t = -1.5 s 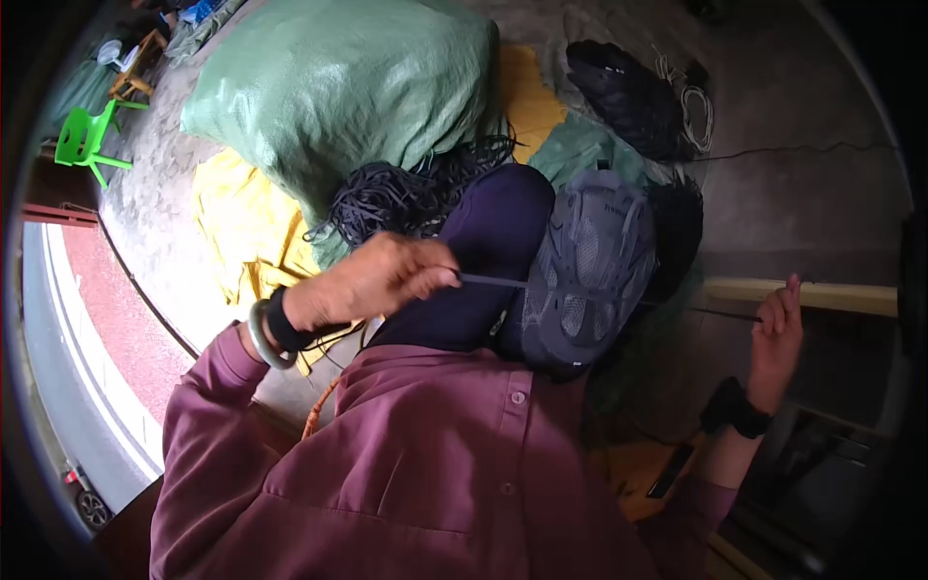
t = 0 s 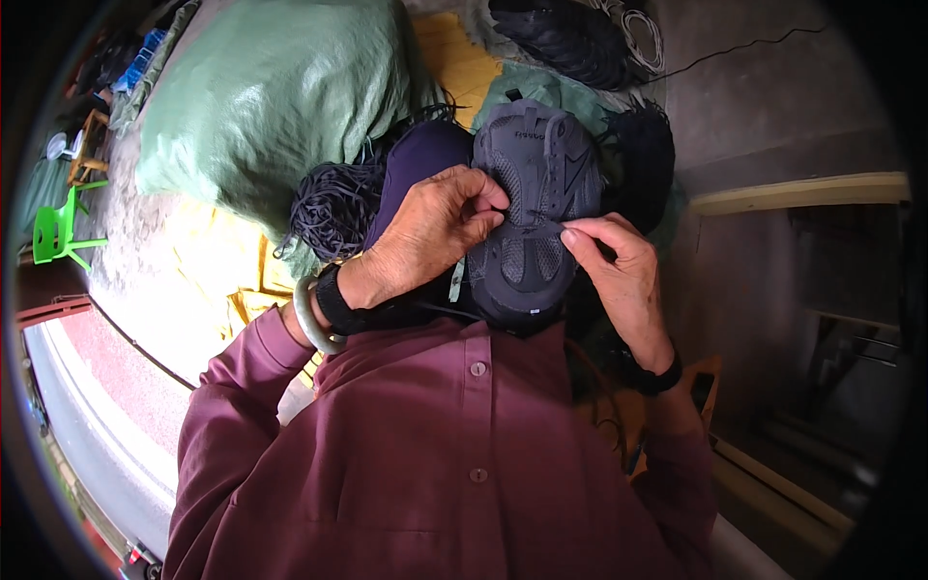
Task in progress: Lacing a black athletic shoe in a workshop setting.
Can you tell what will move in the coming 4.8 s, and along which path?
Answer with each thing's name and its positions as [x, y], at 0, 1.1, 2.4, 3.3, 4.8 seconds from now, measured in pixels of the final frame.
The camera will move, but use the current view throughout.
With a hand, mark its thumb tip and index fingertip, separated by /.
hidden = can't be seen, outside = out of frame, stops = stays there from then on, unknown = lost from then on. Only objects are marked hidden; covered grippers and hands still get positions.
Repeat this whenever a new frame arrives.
flat dark grey shoelace: [534, 222] [533, 227] [530, 220] [526, 221] [600, 244]
left hand: [494, 220]/[499, 204] [518, 224]/[505, 210] [515, 221]/[504, 206] [177, 216]/[176, 221] [99, 141]/[101, 114]
right hand: [565, 238]/[565, 227] [552, 230]/[556, 223] [545, 216]/[552, 200] [670, 236]/[652, 233] unknown

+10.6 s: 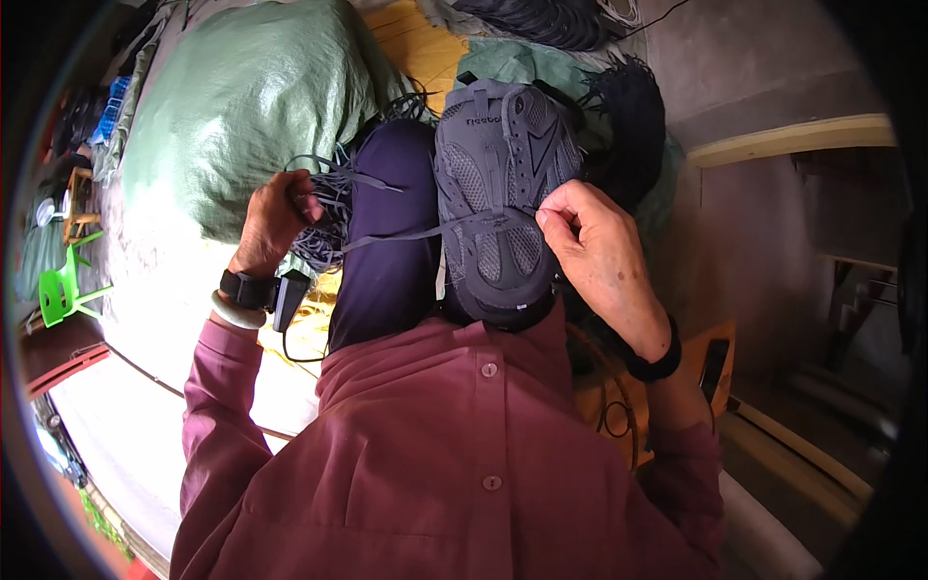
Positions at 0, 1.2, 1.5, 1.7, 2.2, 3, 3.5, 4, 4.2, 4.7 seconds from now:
dark grey athletic shoe upper: [503, 200] [505, 231] [511, 225] [509, 221] [511, 217] [506, 199] [507, 202] [507, 200] stops
flat dark grey shoelace: [490, 219] [540, 212] [530, 221] [529, 220] [523, 219] [503, 205] [507, 205] [513, 206] [515, 206] [495, 208]
left hand: [292, 170]/[307, 172] [530, 197]/[517, 208] [514, 206]/[513, 213] [518, 211]/[515, 216] [491, 194]/[488, 184] [340, 135]/[347, 122] [452, 194]/[440, 179] [470, 197]/[456, 198] [464, 193]/[454, 197] [274, 146]/[265, 159]
right hand: [541, 215]/[552, 212] [538, 210]/[547, 208] [540, 222]/[539, 232] [536, 223]/[541, 233] [531, 218]/[534, 225] [574, 223]/[558, 218] [559, 228]/[561, 218] [592, 195]/[586, 179] [590, 199]/[570, 180] [537, 217]/[537, 196]

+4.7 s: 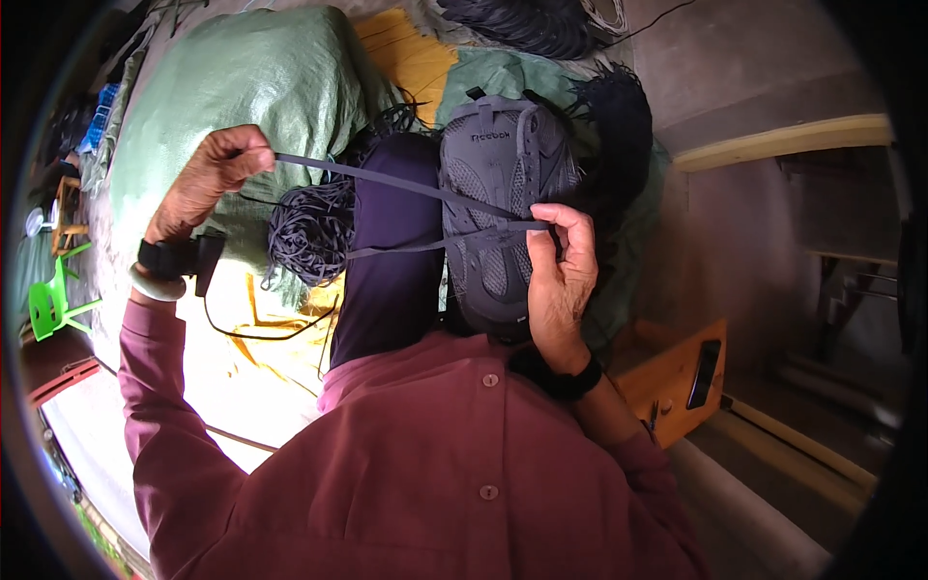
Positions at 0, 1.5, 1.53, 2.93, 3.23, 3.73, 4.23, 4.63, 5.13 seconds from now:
dark grey athletic shoe upper: [503, 212] [495, 219] [494, 218] [487, 228] stops
flat dark grey shoelace: [496, 223] [479, 186] [478, 186] [496, 225] [480, 227] [370, 274] [416, 275] [454, 254] [448, 240]
left hand: [271, 160]/[261, 173] [236, 59]/[244, 63] [255, 78]/[257, 73] [462, 246]/[454, 235] [385, 246]/[382, 256] [348, 297]/[341, 294] [344, 333]/[339, 320] [332, 330]/[333, 328] [338, 320]/[348, 298]
right hand: [536, 231]/[536, 210] [524, 210]/[531, 206] [522, 210]/[530, 204] [531, 206]/[540, 188] [534, 197]/[541, 185] [355, 249]/[335, 236] [425, 209]/[435, 207] [671, 106]/[677, 115] [510, 211]/[501, 212]

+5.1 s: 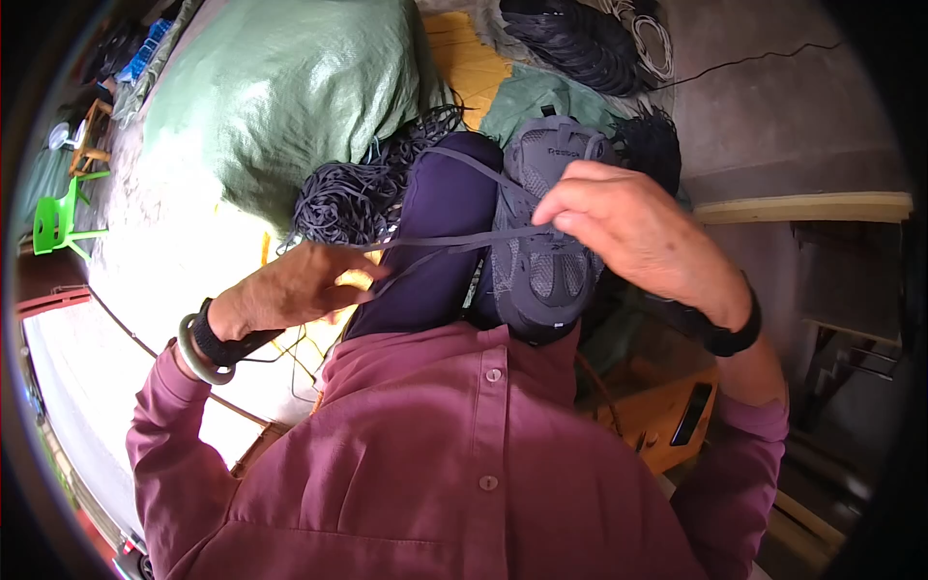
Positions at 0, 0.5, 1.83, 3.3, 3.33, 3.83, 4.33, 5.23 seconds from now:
dark grey athletic shoe upper: [551, 228] [551, 228] [552, 223] [560, 207] [560, 209] [556, 209] [553, 213] [542, 214]
flat dark grey shoelace: [500, 236] [522, 228] [537, 238] [532, 225] [532, 227] [523, 250] [519, 259] [505, 253]
left hand: [369, 293]/[381, 274] [509, 241]/[511, 235] [524, 243]/[512, 249] [527, 247]/[531, 266] [527, 244]/[532, 263] [510, 227]/[527, 209] [500, 225]/[525, 208] [502, 157]/[521, 130]
right hand: [568, 220]/[557, 220] [544, 221]/[543, 211] [557, 243]/[561, 242] [551, 247]/[549, 235] [551, 248]/[549, 236] [553, 251]/[549, 233] [554, 249]/[545, 223] [551, 245]/[545, 220]

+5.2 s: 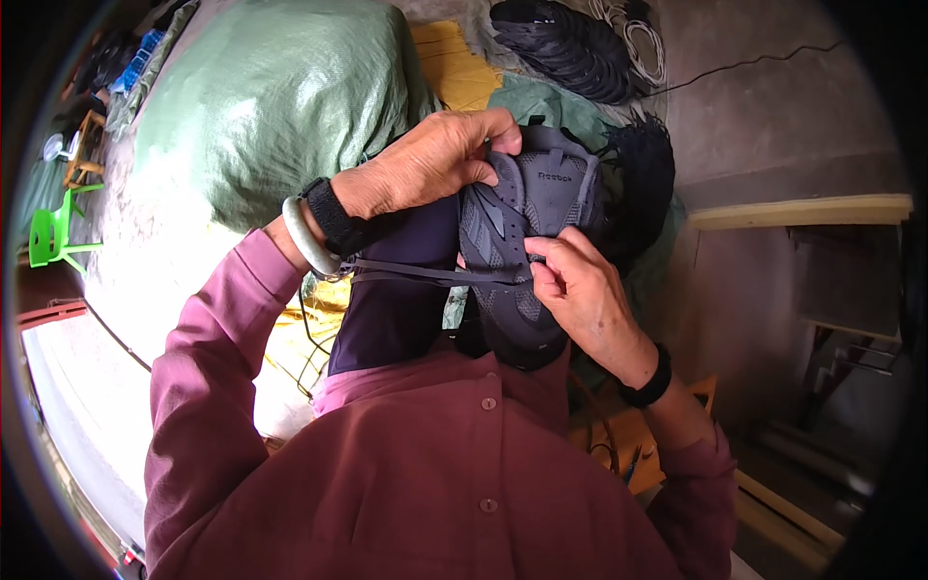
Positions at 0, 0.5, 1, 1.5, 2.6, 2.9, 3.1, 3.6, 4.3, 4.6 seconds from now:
flat dark grey shoelace: [493, 277] [493, 273] [500, 270] [498, 275] [500, 274] [501, 270] [502, 265] [504, 264] [528, 240] [546, 242]
left hand: [489, 178]/[508, 149] [474, 214]/[482, 201] [485, 263]/[505, 244] [487, 254]/[502, 235] [482, 279]/[495, 244] [484, 282]/[494, 248] [487, 280]/[493, 249] [496, 277]/[495, 256] [489, 274]/[494, 257] [492, 256]/[499, 238]
right hand: [540, 267]/[533, 243] [530, 267]/[520, 247] [525, 265]/[528, 252] [527, 263]/[520, 232] [516, 260]/[516, 245] [517, 264]/[518, 249] [516, 264]/[517, 252] [517, 255]/[522, 247] [671, 145]/[665, 138] [832, 112]/[820, 96]

